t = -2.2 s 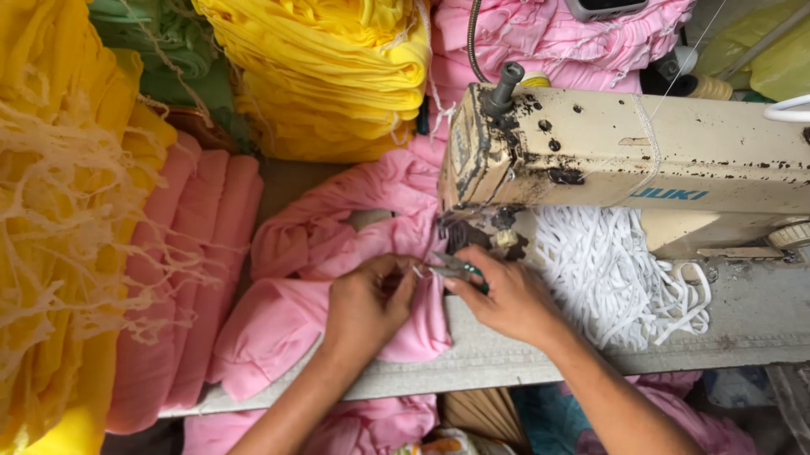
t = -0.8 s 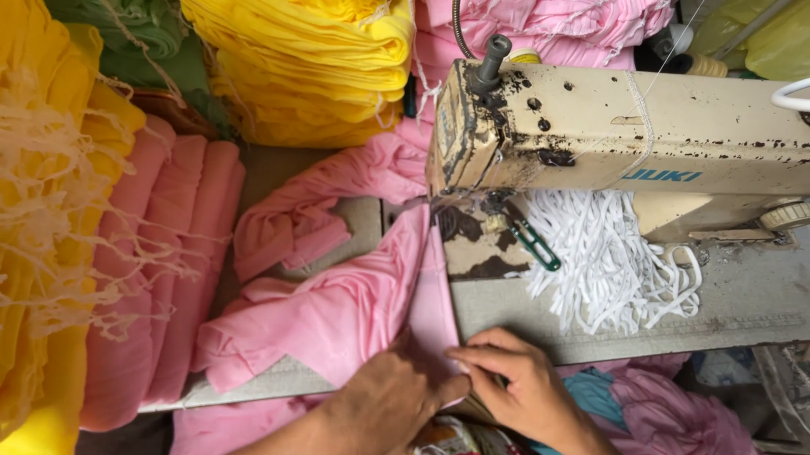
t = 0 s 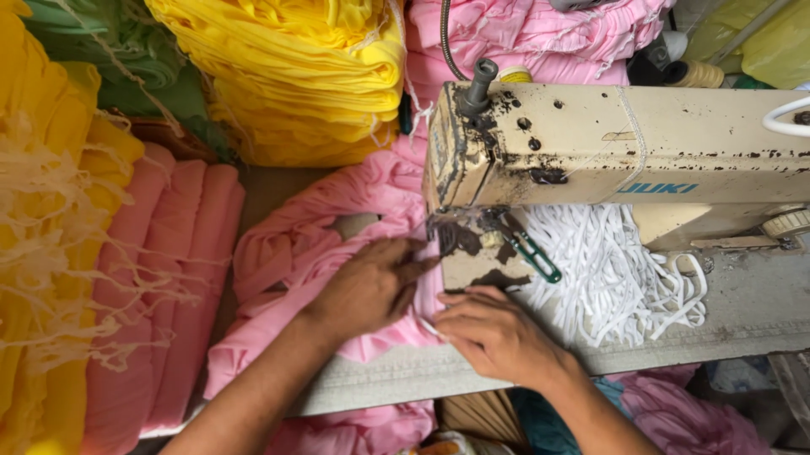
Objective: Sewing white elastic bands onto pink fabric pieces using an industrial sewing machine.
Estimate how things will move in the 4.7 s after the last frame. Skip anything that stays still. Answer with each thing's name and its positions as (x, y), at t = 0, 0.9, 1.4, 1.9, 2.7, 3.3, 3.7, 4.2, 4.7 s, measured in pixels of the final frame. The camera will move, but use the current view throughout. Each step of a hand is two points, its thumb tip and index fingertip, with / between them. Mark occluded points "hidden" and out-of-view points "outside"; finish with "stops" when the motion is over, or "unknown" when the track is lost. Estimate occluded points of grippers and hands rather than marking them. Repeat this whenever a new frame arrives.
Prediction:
pink fabric piece: (316, 297) (353, 321) (348, 331) (320, 314) (349, 306) (340, 315) (314, 287) (314, 275) (316, 252)
white elastic band: (428, 326) (439, 315) (437, 291) hidden hidden hidden hidden hidden hidden
left hand: (417, 285)/(438, 256) (462, 433)/(466, 388) (449, 453)/(461, 394) (408, 320)/(439, 292) (459, 399)/(418, 402) (426, 330)/(449, 306) (418, 272)/(436, 253) (404, 282)/(435, 263) (365, 332)/(382, 314)
right hand: (442, 334)/(435, 331) (471, 362)/(470, 389) (461, 384)/(437, 372) (449, 366)/(441, 364) (446, 408)/(451, 407) (458, 400)/(454, 397) (443, 334)/(435, 331) (439, 326)/(429, 317) (425, 393)/(411, 355)

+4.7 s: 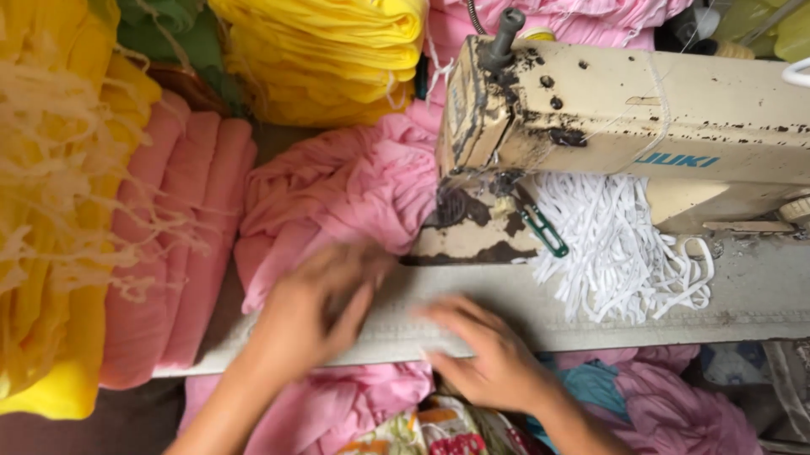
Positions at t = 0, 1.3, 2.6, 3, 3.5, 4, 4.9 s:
pink fabric piece: (354, 404) outside outside (459, 315) (447, 289) (439, 286) (439, 286)
left hand: (372, 284)/(390, 268) outside (425, 397)/(433, 376) (421, 232)/(414, 230) (413, 204)/(417, 185) (394, 176)/(412, 171) (324, 365)/(343, 349)
right hand: (427, 349)/(415, 313) outside/(385, 445) (507, 327)/(524, 356) (476, 214)/(482, 220) (463, 193)/(475, 181) (523, 182)/(548, 194) (537, 305)/(529, 294)

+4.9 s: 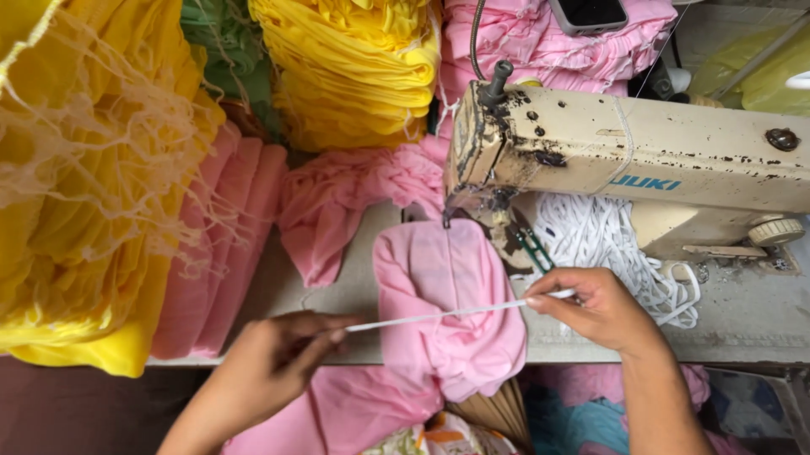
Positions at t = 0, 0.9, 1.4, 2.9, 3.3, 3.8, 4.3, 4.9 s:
pink fabric piece: (449, 303) (449, 303) (449, 303) (448, 309) (450, 308) (460, 305) (465, 310) (411, 304)
green thread snips: (534, 249) (534, 249) (534, 249) (534, 249) (534, 249) (534, 249) (534, 249) (524, 215)
white elastic band: (453, 312) (439, 357) (435, 358) (445, 274) (445, 271) (464, 261) (453, 255) (440, 249)
left hand: (342, 339)/(357, 330) (415, 323)/(418, 289) (428, 310)/(434, 284) (423, 243)/(442, 236) (435, 239)/(443, 230) (453, 249)/(459, 228) (476, 257)/(463, 214) (434, 236)/(442, 228)
right hand: (531, 306)/(524, 296) (460, 320)/(453, 312) (433, 315)/(437, 306) (477, 244)/(458, 245) (475, 237)/(457, 236) (544, 241)/(543, 227) (711, 238)/(693, 239) (531, 221)/(532, 212)

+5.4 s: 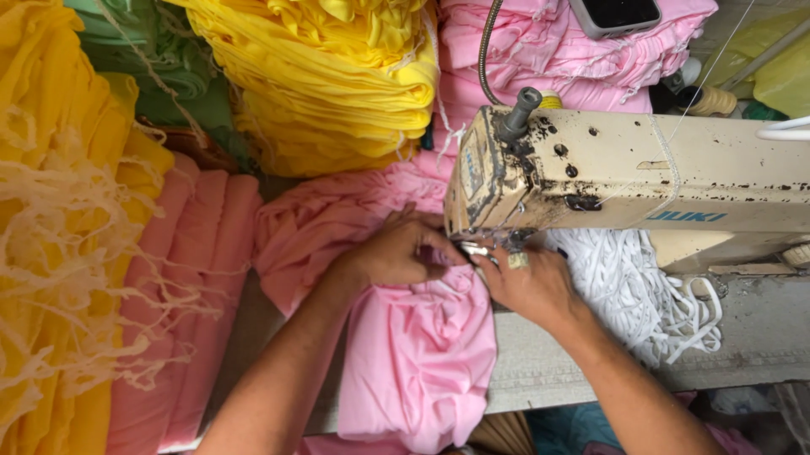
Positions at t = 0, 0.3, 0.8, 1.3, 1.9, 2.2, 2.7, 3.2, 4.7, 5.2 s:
pink fabric piece: (418, 354) (425, 354) (378, 327) (346, 339) (355, 352) (340, 352) (356, 333) (349, 309) (330, 327) (390, 301)
green thread snips: (483, 252) (542, 264) stops
white elastic band: (443, 286) (439, 291) (430, 303) (457, 308) (451, 311) (437, 262) (437, 308) (434, 289) (433, 259) hidden
left hand: (446, 273)/(466, 262) (430, 317)/(429, 301) (279, 356)/(311, 329) (472, 400)/(441, 405) (463, 443)/(436, 432) (429, 345)/(456, 315) (423, 272)/(440, 257) (439, 380)/(422, 375) (437, 323)/(457, 298) (407, 298)/(417, 285)
right hand: (483, 262)/(490, 252) (491, 319)/(484, 277) (426, 401)/(453, 411) (484, 410)/(477, 425) (472, 411)/(468, 409) (461, 406)/(449, 404) (458, 314)/(446, 315) (439, 363)/(451, 346) (462, 366)/(452, 361) (447, 300)/(435, 287)

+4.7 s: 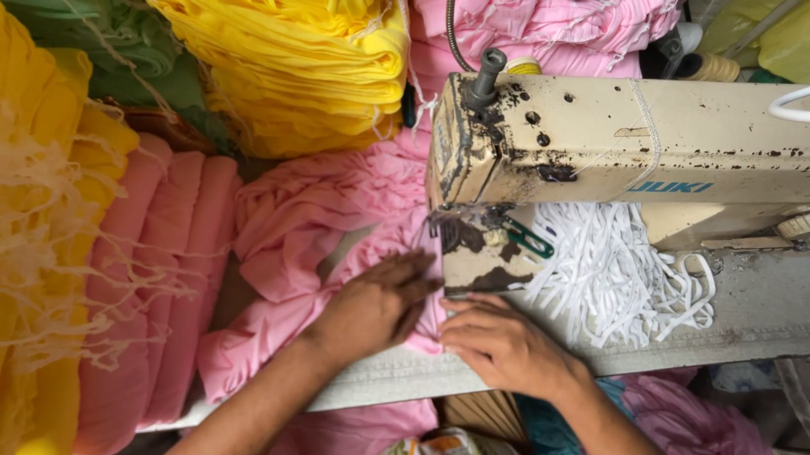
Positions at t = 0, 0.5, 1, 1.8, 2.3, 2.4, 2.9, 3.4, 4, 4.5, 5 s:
pink fabric piece: (316, 310) (375, 282) (367, 332) (332, 320) (316, 310) (310, 304) (352, 317) (343, 313) (338, 312) (317, 312) (383, 275)
white elastic band: (420, 240) hidden hidden (428, 278) (429, 333) (427, 315) (419, 256) (441, 309) (424, 273) hidden hidden
left hand: (424, 304)/(445, 279) (390, 279)/(401, 266) (437, 273)/(421, 257) (457, 365)/(400, 372) (421, 310)/(444, 268) (422, 291)/(442, 256) (416, 269)/(398, 255) (468, 422)/(448, 417) (458, 366)/(395, 378) (421, 295)/(445, 270) (382, 322)/(374, 336)
right hand: (450, 347)/(440, 342) (435, 281)/(422, 269) (421, 410)/(440, 408) (451, 400)/(437, 395) (452, 339)/(444, 341) (449, 322)/(439, 318) (419, 343)/(420, 324) (473, 390)/(463, 421) (452, 405)/(444, 402) (450, 348)/(444, 346) (443, 299)/(429, 262)

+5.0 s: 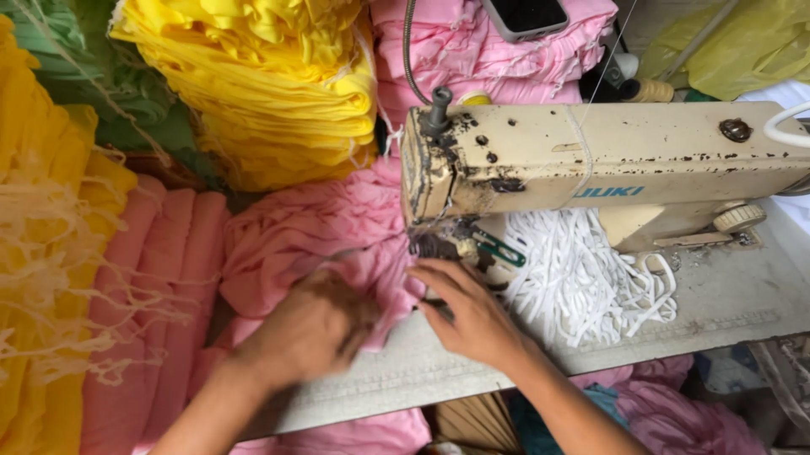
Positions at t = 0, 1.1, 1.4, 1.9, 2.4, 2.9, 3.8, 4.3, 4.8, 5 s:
pink fabric piece: (367, 284) (331, 332) (322, 320) (317, 311) (306, 305) (278, 281) (286, 298) stops
pink fabric piece: hidden hidden hidden hidden hidden hidden (332, 444) (355, 454) outside outside
left hand: (367, 325)/(360, 338) (417, 311)/(430, 284) (396, 283)/(417, 266) (411, 308)/(430, 286) (398, 304)/(422, 284) (377, 239)/(389, 234) (396, 454)/(388, 436) (398, 443)/(385, 431) (379, 422)/(384, 421) (379, 448)/(388, 439)
right hand: (423, 302)/(407, 269) (450, 395)/(447, 393) (423, 366)/(422, 368) (424, 364)/(425, 366) (422, 338)/(415, 331) (379, 324)/(376, 265) outside/(391, 405) outside/(402, 396) outside/(395, 412) (393, 444)/(399, 448)

